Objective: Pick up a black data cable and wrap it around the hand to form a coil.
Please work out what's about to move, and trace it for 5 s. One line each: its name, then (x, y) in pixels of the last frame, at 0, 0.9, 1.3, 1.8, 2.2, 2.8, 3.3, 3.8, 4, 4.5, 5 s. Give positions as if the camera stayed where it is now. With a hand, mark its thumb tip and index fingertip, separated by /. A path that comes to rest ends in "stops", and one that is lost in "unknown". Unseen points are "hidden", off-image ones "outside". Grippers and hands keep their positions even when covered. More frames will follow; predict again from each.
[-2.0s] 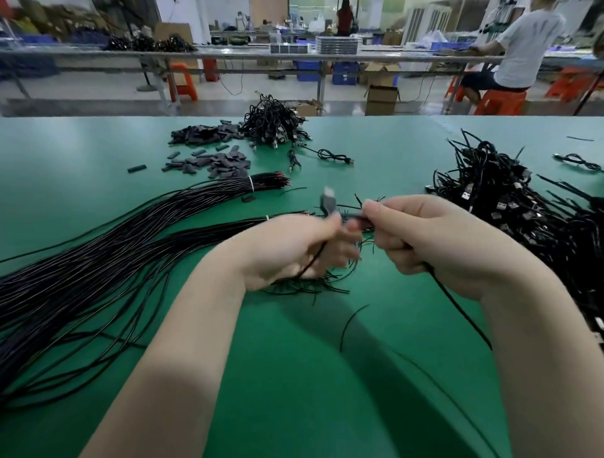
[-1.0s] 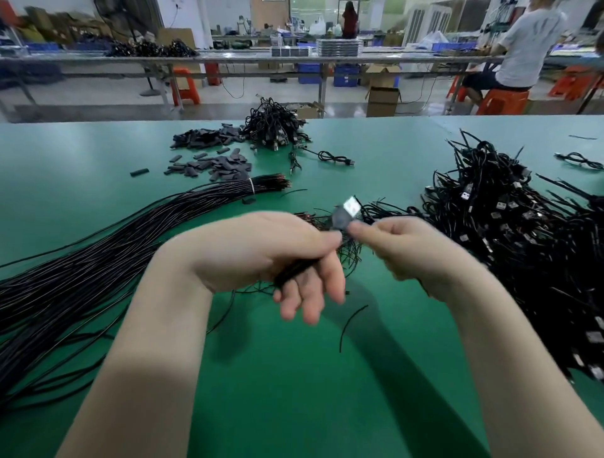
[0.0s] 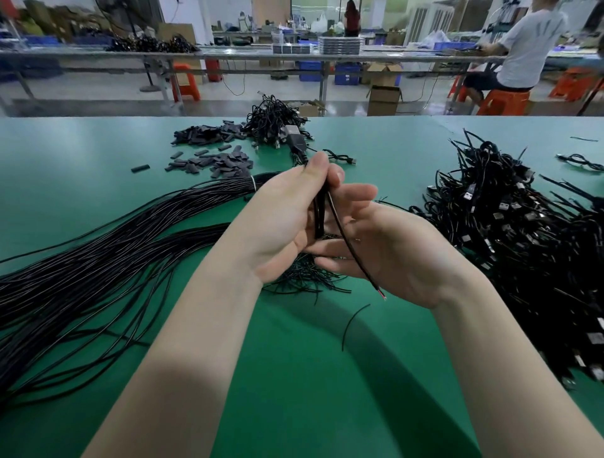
black USB cable: (321, 208) (356, 273) (380, 314) (353, 275) (315, 254) (271, 228) (300, 241) (315, 251) (316, 254) (320, 266) (336, 255)
black twist tie: hidden hidden hidden hidden hidden (321, 235) (326, 249) (321, 253) (318, 258) (319, 268) (332, 254)
left hand: (324, 150)/(340, 179) (345, 261)/(357, 277) (370, 327)/(378, 282) (360, 286)/(341, 283) (309, 254)/(300, 265) (269, 235)/(271, 258) (299, 243)/(294, 252) (309, 252)/(300, 263) (306, 255)/(303, 258) (313, 268)/(306, 272) (332, 258)/(332, 264)
right hand: (336, 227)/(315, 213) (358, 279)/(362, 299) (372, 313)/(392, 341) (343, 271)/(367, 289) (316, 243)/(325, 232) (321, 231)/(322, 231) (347, 255)/(332, 251) (326, 246)/(329, 252) (320, 248)/(323, 252) (318, 257)/(327, 260) (334, 253)/(334, 260)

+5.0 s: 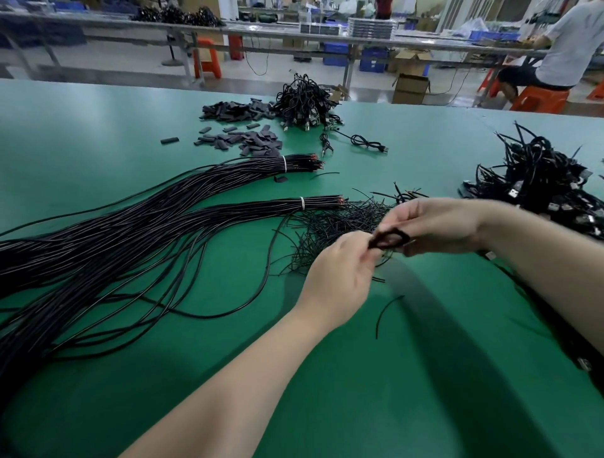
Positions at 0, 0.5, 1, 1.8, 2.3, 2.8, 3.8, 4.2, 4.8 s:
black USB cable: (379, 242) (337, 221) (348, 223) (347, 237) (347, 234) (343, 244) (341, 237) (350, 239) (351, 249)
black twist tie: (376, 240) (342, 232) (350, 235) (355, 236) (353, 233) (349, 237) (350, 226) (357, 233) (353, 232)
left hand: (375, 243)/(371, 251) (332, 223)/(337, 219) (342, 224)/(352, 229) (353, 229)/(353, 233) (349, 230)/(354, 229) (345, 230)/(346, 237) (341, 225)/(343, 230) (351, 232)/(355, 231) (352, 228)/(358, 237)
right hand: (379, 239)/(377, 246) (345, 230)/(342, 237) (352, 237)/(354, 236) (362, 239)/(364, 227) (356, 234)/(350, 237) (361, 240)/(356, 239) (356, 227)/(354, 237) (358, 229)/(358, 233) (361, 235)/(351, 231)

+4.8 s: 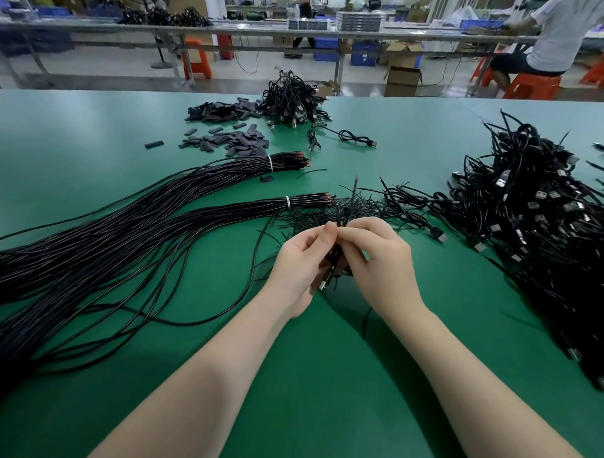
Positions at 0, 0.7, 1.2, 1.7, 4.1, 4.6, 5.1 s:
black USB cable: (335, 247) (340, 244) outside hidden hidden hidden hidden
left hand: (335, 226)/(343, 235) (336, 235)/(346, 230) (349, 252)/(351, 245) (205, 212)/(201, 202) unknown
right hand: (345, 233)/(335, 229) (338, 226)/(338, 216) outside (593, 189)/outside unknown

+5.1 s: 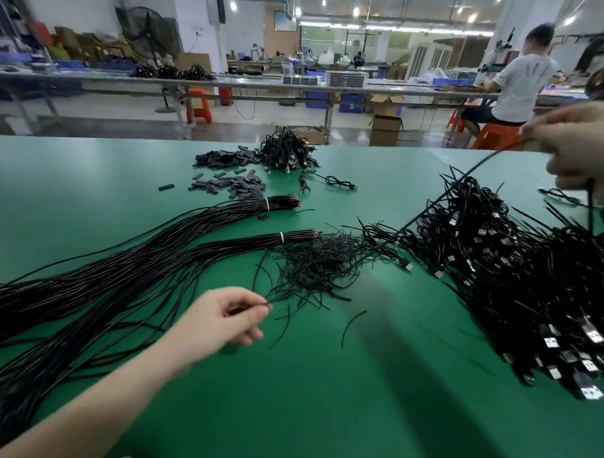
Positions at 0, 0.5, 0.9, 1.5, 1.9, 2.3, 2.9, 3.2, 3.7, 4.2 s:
black USB cable: hidden (370, 267) (338, 231) (300, 256) (321, 243) (302, 229) (300, 220) (324, 252) (314, 233) (333, 244)

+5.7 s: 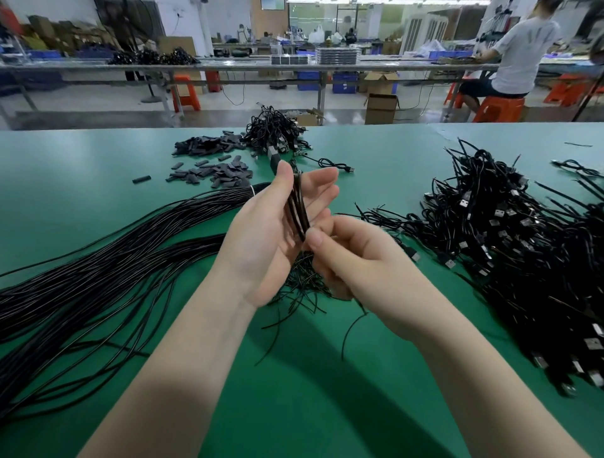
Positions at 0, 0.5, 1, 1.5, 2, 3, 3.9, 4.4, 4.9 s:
black USB cable: (297, 208) (305, 219) (346, 233) (364, 306) (286, 254) (334, 282) (318, 259) (324, 260) (319, 259)
black twist tie: (348, 330) (348, 330) (348, 330) (348, 330) (355, 340) (326, 282) (318, 267) (321, 273) (319, 272)
left hand: (286, 164)/(334, 175) (301, 171)/(323, 189) (309, 213)/(304, 221) (352, 313)/(336, 308) (291, 260)/(301, 279) (331, 282)/(319, 291) (313, 267)/(320, 262) (318, 263)/(326, 266) (311, 261)/(317, 270)
right hand: (306, 234)/(312, 257) (312, 229)/(319, 250) (335, 238)/(342, 261) (351, 295)/(366, 320) (351, 329)/(358, 326) (333, 272)/(333, 271) (323, 265)/(324, 284) (324, 275)/(315, 279) (321, 275)/(324, 275)

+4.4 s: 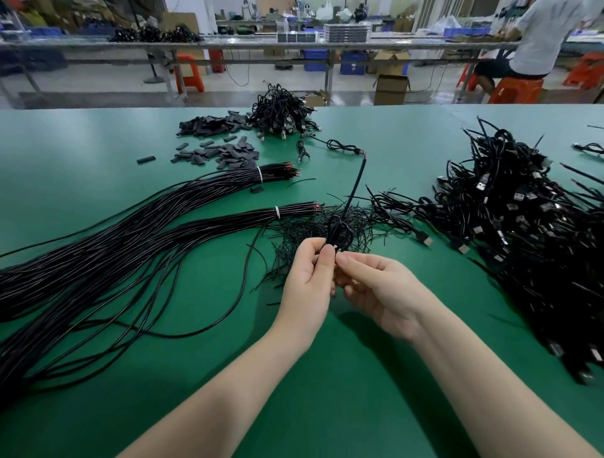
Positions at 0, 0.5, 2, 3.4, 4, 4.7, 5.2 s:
black USB cable: (335, 242) (329, 241) (335, 246) (332, 245) (334, 257) (333, 245) (339, 259)
left hand: (328, 245)/(336, 248) (322, 243)/(328, 253) (336, 253)/(339, 245) (341, 251)/(334, 243) (339, 245)/(341, 256) (339, 245)/(341, 247) (339, 239)/(354, 254)
right hand: (335, 257)/(327, 261) (331, 257)/(335, 258) (345, 253)/(338, 259) (341, 251)/(338, 252) (360, 252)/(351, 246) (348, 244)/(346, 247) (350, 246)/(342, 246)

